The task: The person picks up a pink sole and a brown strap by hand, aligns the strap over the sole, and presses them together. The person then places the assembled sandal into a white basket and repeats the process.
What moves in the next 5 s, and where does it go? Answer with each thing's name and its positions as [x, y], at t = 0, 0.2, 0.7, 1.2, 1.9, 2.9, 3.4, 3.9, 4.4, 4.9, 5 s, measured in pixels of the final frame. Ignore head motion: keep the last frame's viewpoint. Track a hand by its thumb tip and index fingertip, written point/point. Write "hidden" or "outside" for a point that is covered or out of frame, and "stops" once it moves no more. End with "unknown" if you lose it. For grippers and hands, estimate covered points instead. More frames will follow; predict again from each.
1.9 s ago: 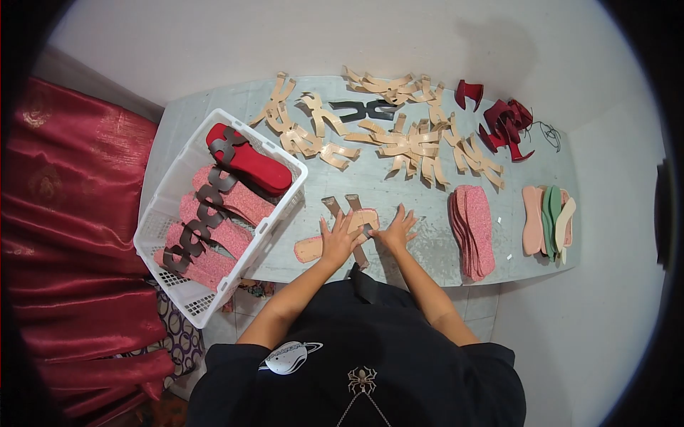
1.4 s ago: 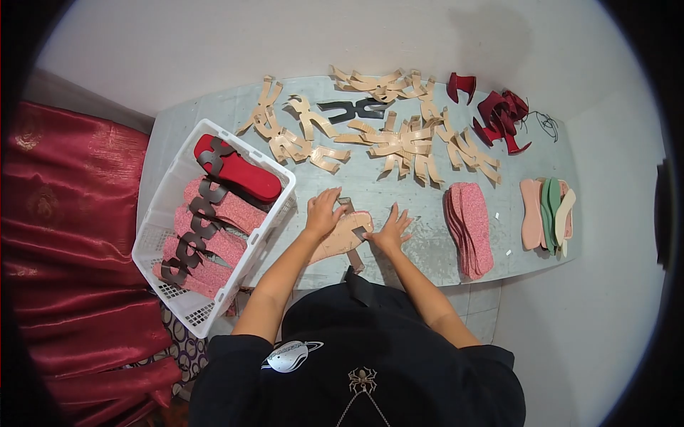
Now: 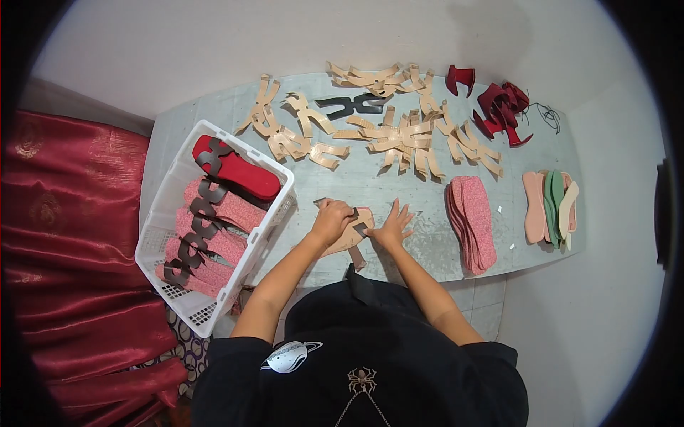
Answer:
left hand: [350, 218]/[351, 215] [350, 222]/[352, 217] [348, 226]/[353, 217] [347, 229]/[352, 219] [360, 256]/[352, 223] [348, 271]/[343, 236] [345, 269]/[343, 243] [345, 255]/[350, 244] [346, 250]/[348, 243] [348, 240]/[342, 235] [348, 239]/[341, 235]

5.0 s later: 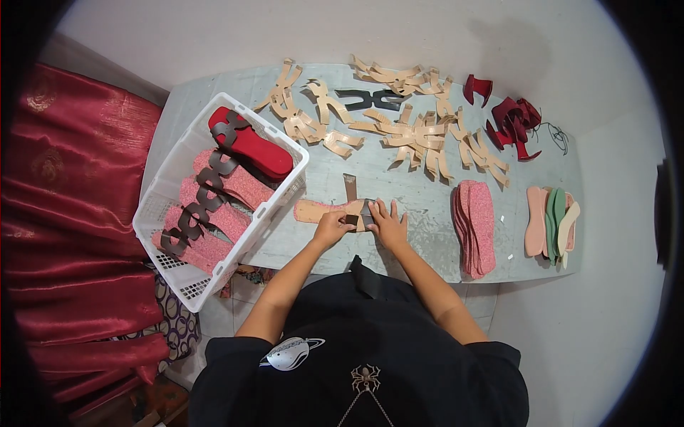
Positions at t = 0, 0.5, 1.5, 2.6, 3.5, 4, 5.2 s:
left hand: [353, 228]/[347, 224] [353, 226]/[347, 222] [352, 223]/[346, 215] [351, 223]/[338, 200] [348, 216]/[355, 162] [353, 213]/[361, 179] [349, 218]/[358, 203]

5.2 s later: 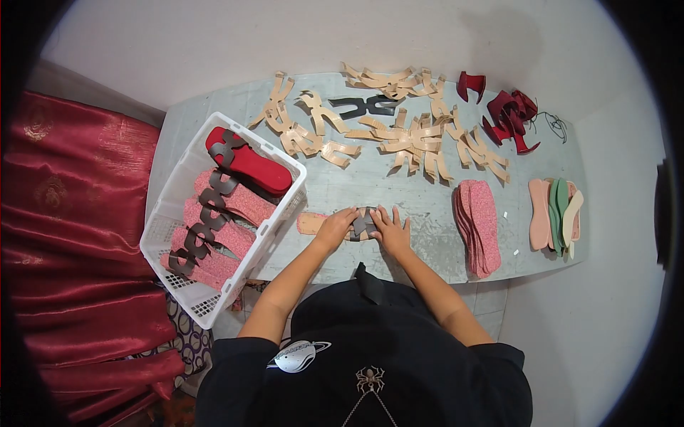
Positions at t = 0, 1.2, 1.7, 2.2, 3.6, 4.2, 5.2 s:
left hand: [351, 228]/[359, 212] [353, 233]/[357, 226] [351, 235]/[356, 227] [357, 243]/[357, 228] [356, 243]/[366, 228] [358, 243]/[365, 225] [361, 240]/[360, 222]

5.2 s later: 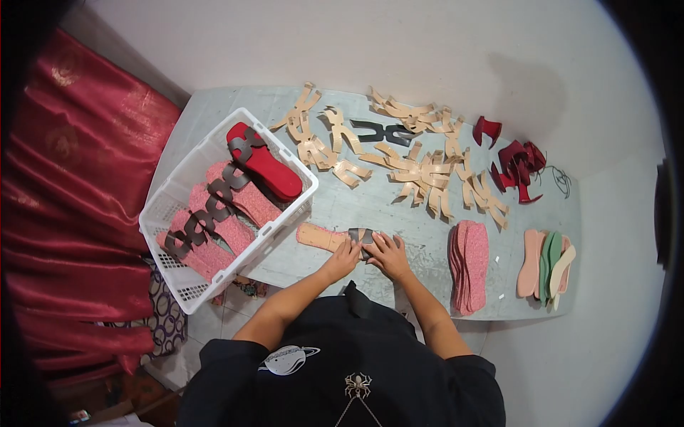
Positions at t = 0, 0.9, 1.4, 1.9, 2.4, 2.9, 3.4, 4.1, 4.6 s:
pink sole with tan underside: [341, 241] [344, 239] [344, 239] [344, 238] [351, 243] [336, 253] [295, 261] [273, 246] [274, 248]
dark brown H-shaped strap: [361, 240] [365, 240] [364, 239] [364, 236] [374, 234] [347, 243] [304, 242] [277, 215] [275, 215]
left hand: [355, 259]/[358, 242] [360, 256]/[362, 234] [359, 253]/[359, 236] [358, 248]/[368, 234] [368, 240]/[375, 226] [346, 246]/[345, 227] [306, 250]/[298, 224] [279, 222]/[264, 204] [278, 223]/[260, 206]

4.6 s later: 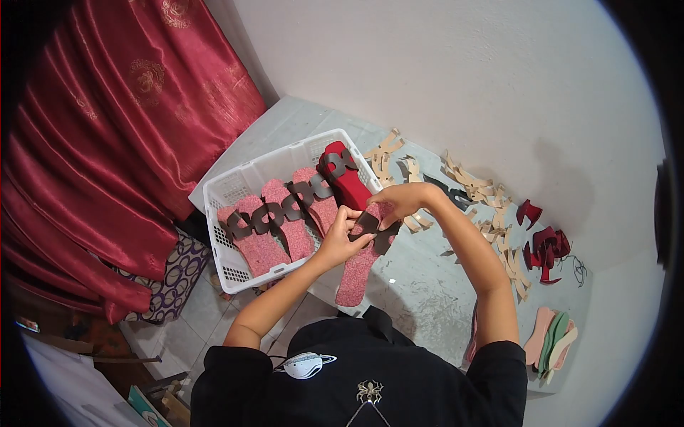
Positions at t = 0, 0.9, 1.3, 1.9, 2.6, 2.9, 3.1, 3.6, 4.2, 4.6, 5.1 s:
pink sole with tan underside: [361, 256] [313, 192] [312, 193] [321, 203] [322, 205] [323, 205] stops
dark brown H-shaped strap: [373, 228] [304, 168] [298, 166] [311, 184] [311, 184] stops
left hand: [372, 236]/[362, 217] [302, 174]/[284, 167] [297, 171]/[280, 167] [317, 187]/[299, 182] [316, 187]/[297, 183] [315, 188]/[297, 184] [314, 188]/[297, 182] [314, 189]/[297, 184] [315, 190]/[297, 180] [313, 193]/[294, 178] [338, 193]/[324, 174]
right hand: [383, 231]/[373, 218] [365, 214]/[362, 203] [345, 235]/[345, 221] [340, 245]/[341, 228] [345, 233]/[352, 213] [348, 230]/[359, 210] [347, 230]/[357, 212] [348, 230]/[359, 213] [349, 231]/[357, 215] [350, 229]/[355, 213] [372, 232]/[375, 217]

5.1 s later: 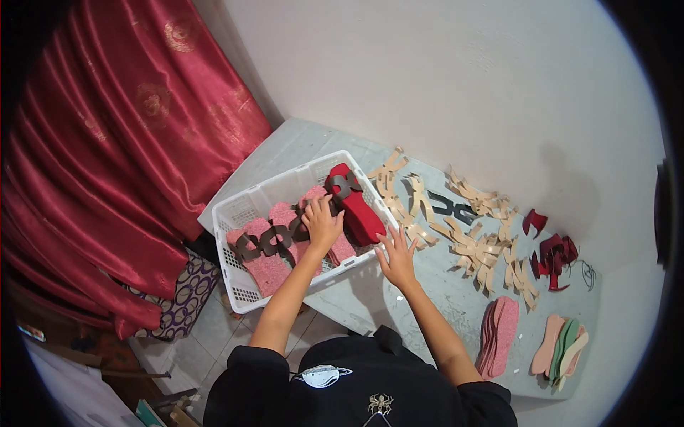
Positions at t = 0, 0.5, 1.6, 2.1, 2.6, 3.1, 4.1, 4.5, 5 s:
pink speckled sole: [506, 335] [506, 335] [510, 331] [501, 326] [475, 287] [444, 255] [441, 218] stops
dark brown H-shaped strap: [452, 208] [452, 208] [452, 208] [452, 208] [452, 208] [452, 208] [452, 208] [452, 211] [473, 208]
left hand: [342, 214]/[329, 197] [443, 272]/[449, 253] [471, 341]/[478, 329] [470, 335]/[472, 322] [462, 305]/[464, 300] [436, 267]/[439, 262] [434, 230]/[435, 227] [435, 231]/[435, 228] [429, 230]/[432, 224]
right hand: [377, 252]/[380, 237] [452, 289]/[459, 278] [490, 357]/[505, 352] [476, 345]/[497, 344] [442, 317]/[468, 311] [443, 289]/[450, 282] [464, 225]/[464, 223] [468, 223]/[468, 218] [488, 215]/[488, 212]

